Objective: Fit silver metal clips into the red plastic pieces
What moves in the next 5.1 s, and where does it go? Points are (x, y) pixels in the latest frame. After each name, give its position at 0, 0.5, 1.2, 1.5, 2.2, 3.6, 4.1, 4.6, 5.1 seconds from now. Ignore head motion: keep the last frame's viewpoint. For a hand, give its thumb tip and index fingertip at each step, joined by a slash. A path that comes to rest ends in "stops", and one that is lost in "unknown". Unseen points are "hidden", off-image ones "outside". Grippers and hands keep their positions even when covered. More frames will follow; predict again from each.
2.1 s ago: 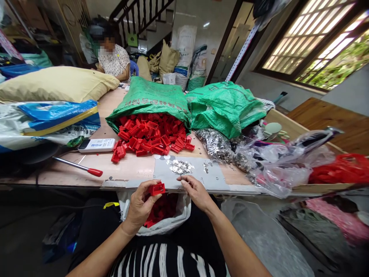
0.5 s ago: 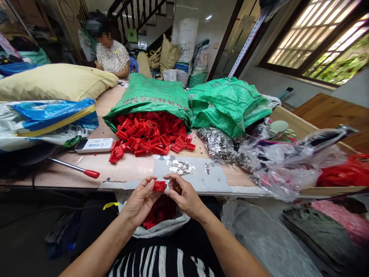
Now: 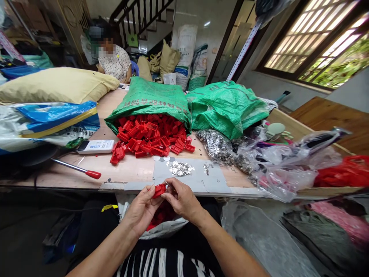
red plastic piece: (160, 190) (151, 188) (149, 186) (149, 186) (153, 187) (157, 188) (157, 182) stops
small metal pick with yellow handle: (170, 186) (174, 167) (168, 161) (172, 167) (172, 181) (171, 186) (165, 188) stops
left hand: (156, 188)/(156, 188) (147, 186)/(148, 184) (144, 185)/(145, 181) (145, 184)/(145, 184) (154, 193)/(150, 178) (160, 193)/(159, 176) (159, 189)/(163, 178) stops
right hand: (163, 195)/(163, 186) (171, 168)/(169, 166) (168, 164)/(166, 162) (168, 169)/(165, 169) (166, 183)/(165, 185) (171, 189)/(166, 187) (169, 189)/(166, 188) (168, 188)/(165, 188) (166, 188)/(164, 188)

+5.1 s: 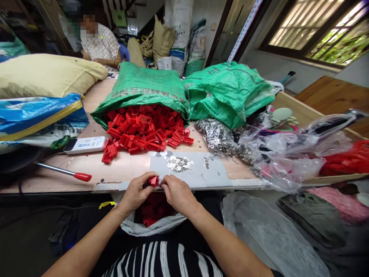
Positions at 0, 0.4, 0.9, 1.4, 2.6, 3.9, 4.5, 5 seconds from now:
red plastic piece: (154, 181) (149, 187) (152, 194) (153, 194) hidden hidden hidden hidden
red plastic piece: hidden hidden hidden hidden (159, 144) (159, 210) (156, 199) (155, 201)
small metal pick with yellow handle: (161, 186) (168, 188) (165, 193) (164, 194) hidden (215, 168) (214, 170) (171, 198)
left hand: (156, 187)/(159, 177) (153, 186)/(152, 181) (149, 189)/(152, 189) (148, 189)/(152, 189) (149, 206)/(150, 199) (159, 213)/(156, 197) (160, 206)/(155, 190) (156, 206)/(158, 191)
right hand: (164, 185)/(162, 186) (168, 192)/(162, 186) (161, 200)/(153, 189) (161, 199)/(153, 189) (155, 156)/(154, 150) (213, 170)/(212, 169) (208, 170)/(207, 170) (168, 200)/(165, 201)

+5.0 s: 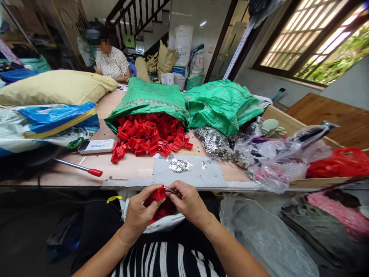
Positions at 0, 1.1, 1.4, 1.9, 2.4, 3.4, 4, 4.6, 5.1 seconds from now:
red plastic piece: (159, 194) (160, 200) (161, 200) (161, 197) (148, 186) (150, 187) (151, 190) (155, 189) (153, 182)
small metal pick with yellow handle: (173, 192) (174, 189) (175, 192) (173, 189) (171, 157) (167, 174) (168, 180) stops
left hand: (160, 198)/(162, 186) (161, 202)/(164, 190) (162, 204)/(164, 192) (162, 202)/(160, 191) (148, 188)/(143, 179) (152, 190)/(147, 181) (154, 194)/(154, 183) (156, 195)/(158, 183) (157, 188)/(157, 175)
right hand: (170, 193)/(167, 194) (166, 195)/(171, 192) (165, 197)/(167, 190) (169, 199)/(167, 190) (170, 160)/(170, 159) (158, 176)/(161, 178) (161, 183)/(161, 183) (163, 183)/(163, 183) (169, 186)/(165, 181)

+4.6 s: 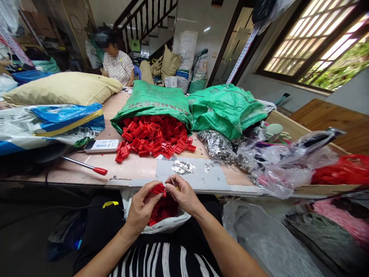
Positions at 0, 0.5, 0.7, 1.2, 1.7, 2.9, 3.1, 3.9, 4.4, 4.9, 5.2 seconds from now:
red plastic piece: (159, 189) (156, 183) (160, 182) (160, 182) (160, 184) (161, 193) (161, 193) hidden hidden hidden hidden
red plastic piece: hidden hidden hidden hidden hidden hidden hidden (168, 155) (166, 157) (161, 198) (159, 198)
small metal pick with yellow handle: (174, 183) (172, 185) (169, 187) (168, 187) (166, 187) (173, 192) (173, 192) (173, 166) (171, 161) (181, 192) (212, 173)
left hand: (160, 195)/(162, 184) (160, 189)/(160, 176) (162, 187)/(165, 176) (163, 188)/(165, 177) (163, 189)/(165, 179) (158, 186)/(163, 186) (158, 187)/(163, 187) (156, 196)/(156, 193) (155, 192)/(156, 189) (162, 195)/(161, 189) (161, 198)/(157, 189)
right hand: (166, 184)/(167, 184) (172, 187)/(168, 182) (171, 188)/(168, 186) (171, 189)/(166, 188) (169, 188)/(166, 188) (171, 198)/(163, 188) (171, 195)/(163, 190) (173, 169)/(169, 162) (170, 162)/(168, 159) (175, 194)/(171, 193) (209, 175)/(208, 174)

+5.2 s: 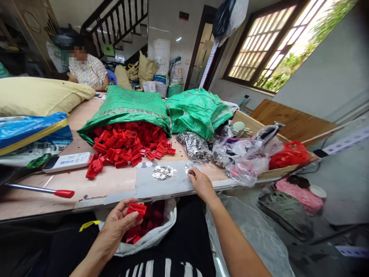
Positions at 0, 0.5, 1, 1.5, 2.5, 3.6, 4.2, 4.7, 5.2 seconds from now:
red plastic piece: (137, 210) (138, 206) (138, 205) (138, 206) (140, 206) (145, 213) (141, 205) stops
small metal pick with yellow handle: (191, 173) (190, 168) (172, 181) (155, 200) (159, 196) (158, 203) (181, 172) (177, 167) (170, 171)
left hand: (139, 210)/(137, 200) (142, 210)/(136, 200) (144, 209)/(140, 197) (145, 211)/(142, 196) (142, 210)/(141, 198) (146, 218)/(148, 206) (142, 209)/(139, 199) stops
right hand: (189, 175)/(187, 175) (188, 169)/(187, 169) (168, 182)/(168, 182) (150, 202)/(146, 203) (151, 199)/(152, 200) (151, 213)/(154, 205) (174, 175)/(173, 174) (177, 170)/(176, 171) (167, 173)/(167, 174)

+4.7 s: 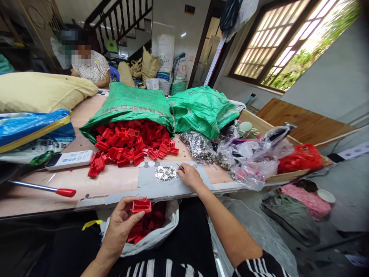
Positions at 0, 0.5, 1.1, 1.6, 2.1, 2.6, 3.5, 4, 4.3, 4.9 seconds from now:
red plastic piece: (141, 206) (142, 207) (140, 203) (142, 207) (142, 202) (143, 190) (144, 190) (143, 191) (140, 192) (143, 202)
small metal pick with yellow handle: (180, 168) (173, 171) (172, 175) (156, 197) (160, 192) (153, 193) (151, 194) (157, 191) (162, 193) (154, 201)
left hand: (143, 210)/(140, 200) (144, 211)/(140, 201) (144, 207)/(140, 197) (146, 211)/(146, 198) (143, 207)/(142, 189) (146, 196)/(148, 183) (148, 196)/(150, 185) (147, 197)/(148, 186) (146, 194)/(143, 187) (139, 195)/(145, 197)
right hand: (180, 171)/(178, 171) (170, 174)/(170, 174) (166, 177)/(167, 176) (149, 201)/(150, 199) (158, 194)/(155, 194) (157, 195)/(152, 193) (155, 194)/(152, 195) (157, 191)/(153, 192) (162, 196)/(158, 194) (151, 208)/(142, 197)

